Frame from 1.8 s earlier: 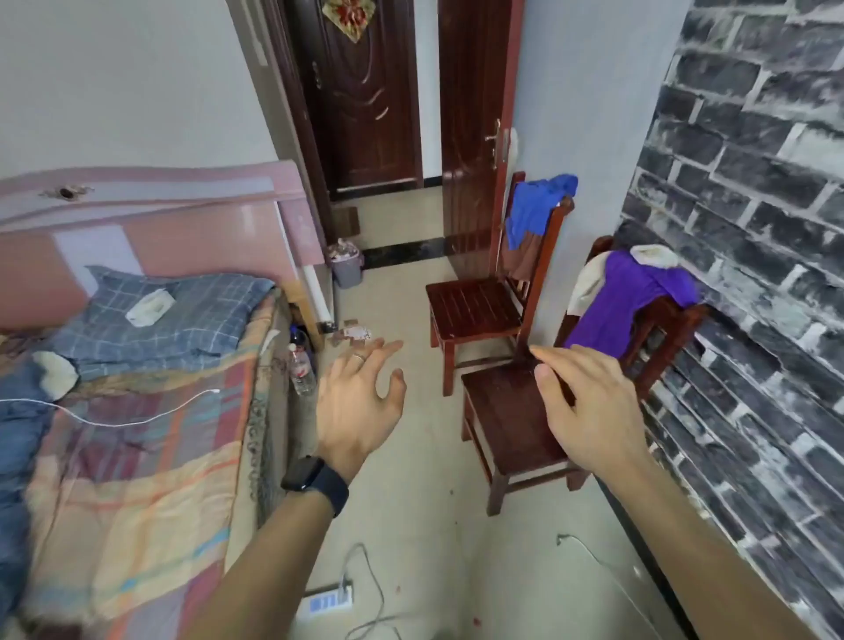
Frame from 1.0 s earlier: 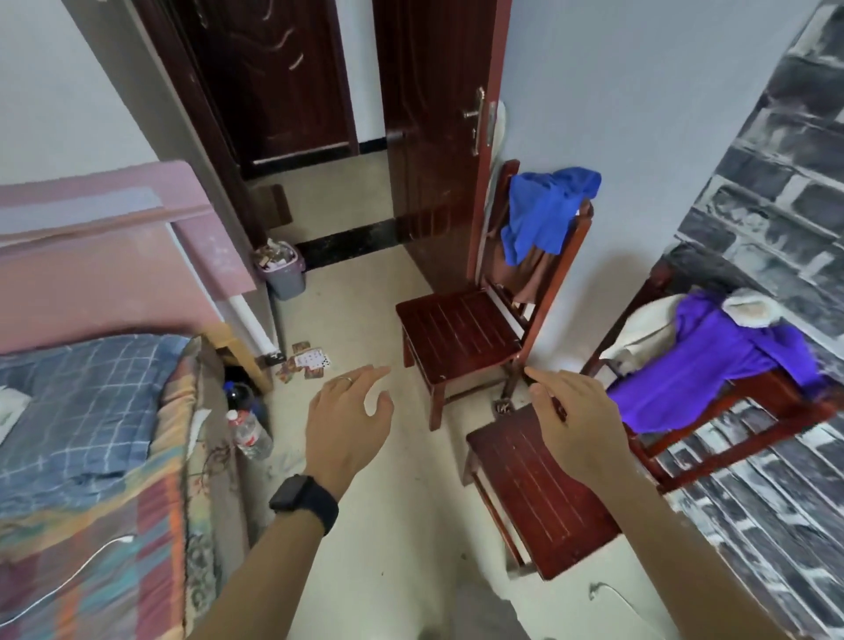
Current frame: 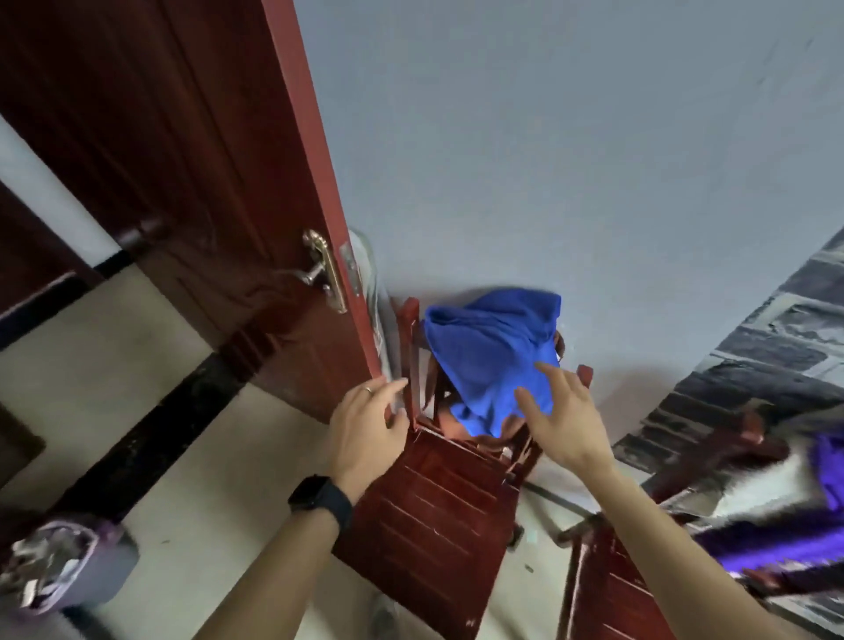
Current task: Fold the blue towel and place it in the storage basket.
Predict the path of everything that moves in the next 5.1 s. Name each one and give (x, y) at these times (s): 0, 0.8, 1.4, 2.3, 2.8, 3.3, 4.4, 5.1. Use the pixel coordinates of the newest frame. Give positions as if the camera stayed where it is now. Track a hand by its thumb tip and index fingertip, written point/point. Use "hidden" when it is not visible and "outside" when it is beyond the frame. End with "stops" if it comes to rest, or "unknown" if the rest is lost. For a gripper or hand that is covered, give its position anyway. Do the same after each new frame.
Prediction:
blue towel: (493, 354) (491, 346) (512, 368) (448, 563) (358, 526) (335, 511) (386, 487) (371, 572)
left hand: (399, 412)/(401, 379) (431, 323)/(428, 288) (457, 306)/(454, 313) (428, 478)/(459, 489) (391, 461)/(406, 486) (306, 382)/(299, 404) (277, 418)/(269, 430) (284, 561)/(276, 574)
right hand: (519, 393)/(538, 370) (542, 295)/(540, 285) (681, 271)/(672, 248) (474, 555)/(478, 563) (380, 531)/(403, 491) (385, 575)/(426, 606) (480, 559)/(498, 578) outside

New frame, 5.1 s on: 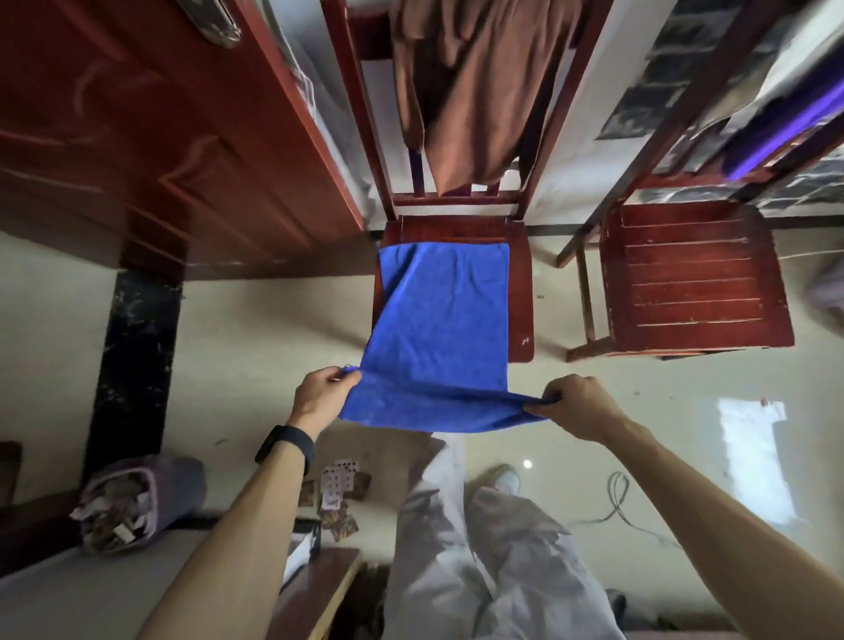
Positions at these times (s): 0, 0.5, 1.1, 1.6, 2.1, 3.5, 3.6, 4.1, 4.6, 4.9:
blue towel: (442, 340) (436, 291) (440, 298) (443, 304) (441, 303) (459, 218) (457, 240) (456, 270) stops
left hand: (357, 371)/(356, 385) (367, 274)/(367, 270) (369, 246)/(371, 247) (388, 261)/(387, 247) (385, 251)/(382, 248) (373, 233)/(370, 233) (376, 269)/(377, 269) (394, 332)/(392, 329) (397, 324)/(385, 330) (391, 329)/(387, 328)
right hand: (528, 403)/(551, 417) (505, 281)/(505, 282) (502, 252)/(505, 255) (501, 258)/(504, 253) (504, 262)/(502, 247) (558, 239)/(560, 230) (547, 284)/(544, 265) (523, 331)/(521, 327) (523, 319)/(520, 322) (523, 326)/(529, 325)

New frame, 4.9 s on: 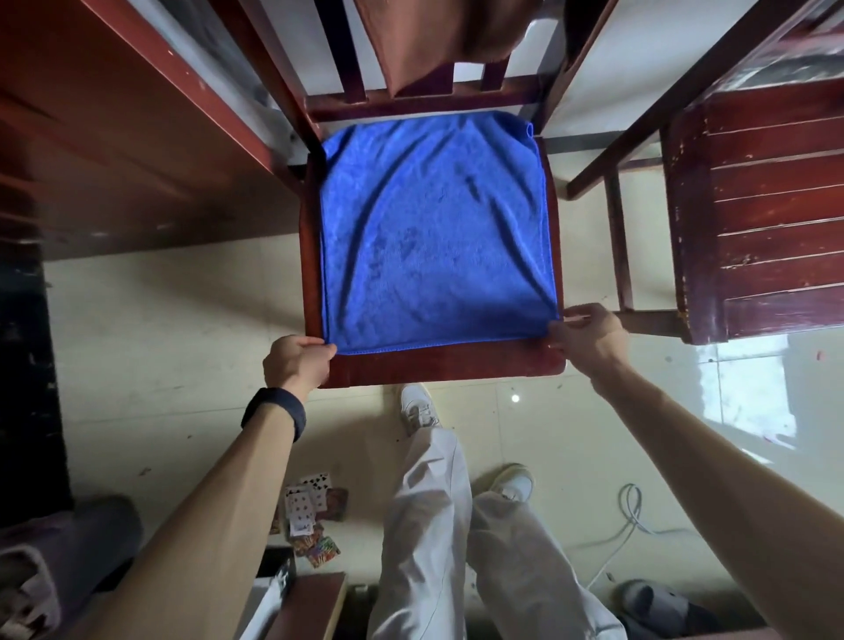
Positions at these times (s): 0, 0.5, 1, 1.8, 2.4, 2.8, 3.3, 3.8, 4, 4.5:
blue towel: (438, 238) (436, 236) (443, 244) (460, 201) (442, 341) (438, 335) (438, 318) (435, 319) (437, 319) (434, 312)
left hand: (337, 345)/(331, 343) (333, 336)/(323, 340) (297, 339)/(281, 341) outside (278, 446)/(279, 437) (313, 335)/(310, 345) (321, 270)/(317, 276) (308, 280)/(310, 281) (314, 272)/(314, 277) (330, 263)/(308, 264)
right hand: (551, 322)/(560, 317) (551, 325)/(558, 324) (604, 319)/(627, 320) outside (616, 419)/(614, 405) (570, 339)/(573, 344) (549, 259)/(552, 262) (555, 262)/(553, 263) (548, 255)/(551, 258) (539, 254)/(561, 254)

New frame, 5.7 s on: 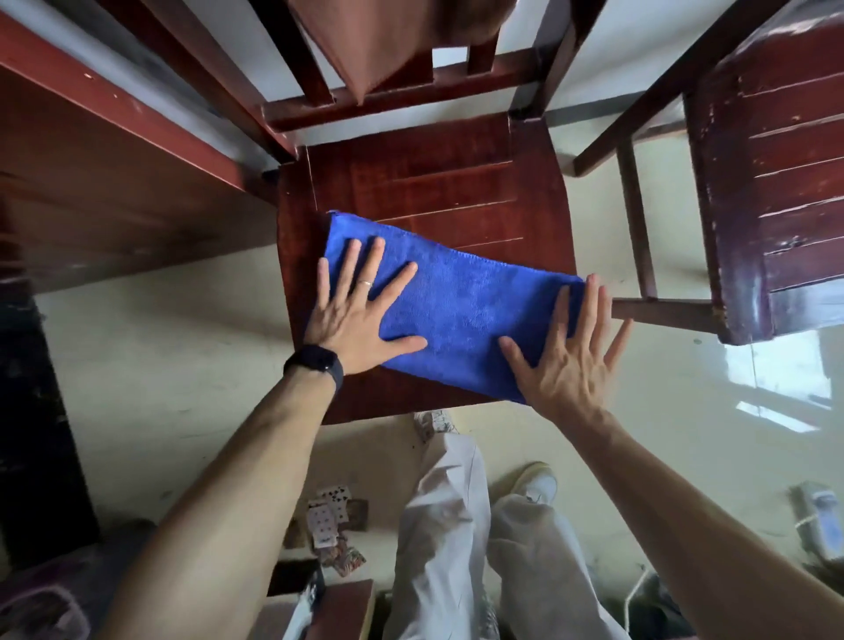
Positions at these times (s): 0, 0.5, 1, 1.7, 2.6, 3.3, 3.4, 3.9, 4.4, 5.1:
blue towel: (455, 310) (432, 281) (448, 318) (446, 352) (444, 318) (441, 317) (443, 315) (438, 319) (439, 318) (524, 362)
left hand: (420, 341)/(404, 265) (437, 336)/(393, 328) (459, 420)/(455, 425) (394, 421)/(409, 381) (374, 277)/(368, 284) (377, 282)/(354, 270) (392, 303)/(362, 277) (430, 331)/(401, 282) (390, 319)/(360, 319) (464, 357)/(458, 320)
right hand: (508, 337)/(571, 294) (541, 334)/(564, 320) (551, 385)/(560, 383) (538, 402)/(516, 377) (482, 245)/(495, 262) (483, 223)/(515, 249) (498, 244)/(521, 257) (451, 293)/(462, 240) (496, 295)/(512, 289) (600, 366)/(597, 330)

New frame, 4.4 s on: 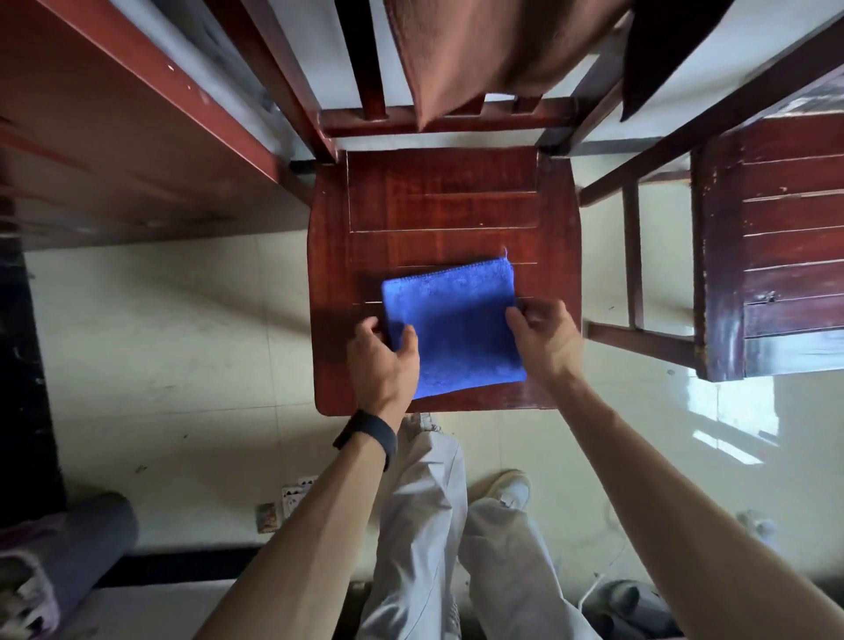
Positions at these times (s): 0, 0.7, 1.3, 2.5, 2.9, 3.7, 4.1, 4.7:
blue towel: (454, 327) (563, 396) hidden hidden hidden outside outside outside
left hand: (409, 323)/(378, 320) (487, 369)/(482, 334) unknown
right hand: (509, 312)/(522, 308) (603, 389)/(603, 357) unknown

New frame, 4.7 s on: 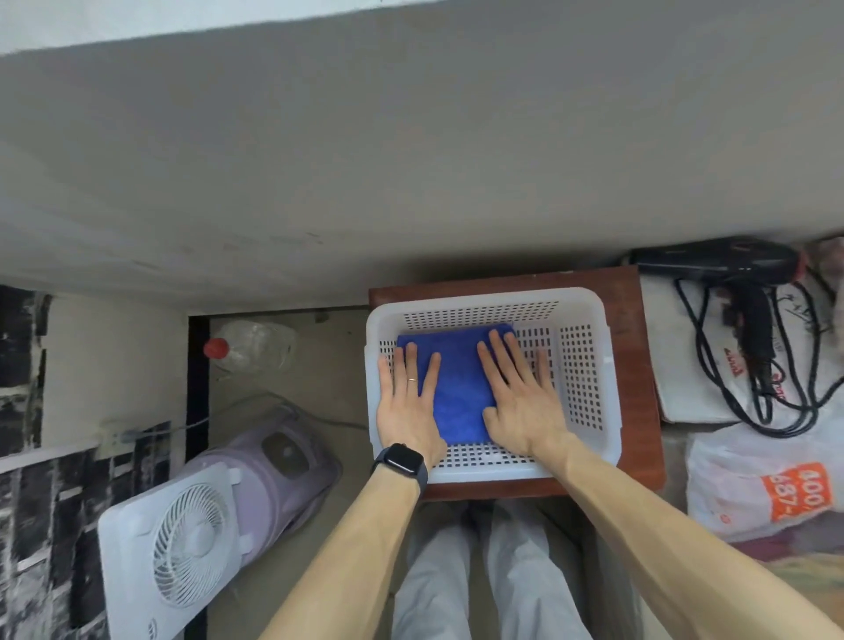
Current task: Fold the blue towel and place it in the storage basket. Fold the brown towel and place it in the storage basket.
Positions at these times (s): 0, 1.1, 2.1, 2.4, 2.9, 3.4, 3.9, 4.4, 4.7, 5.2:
blue towel: (458, 384) outside hidden hidden hidden hidden hidden hidden hidden hidden
left hand: (442, 418)/(431, 348) outside unknown
right hand: (495, 410)/(487, 348) outside unknown

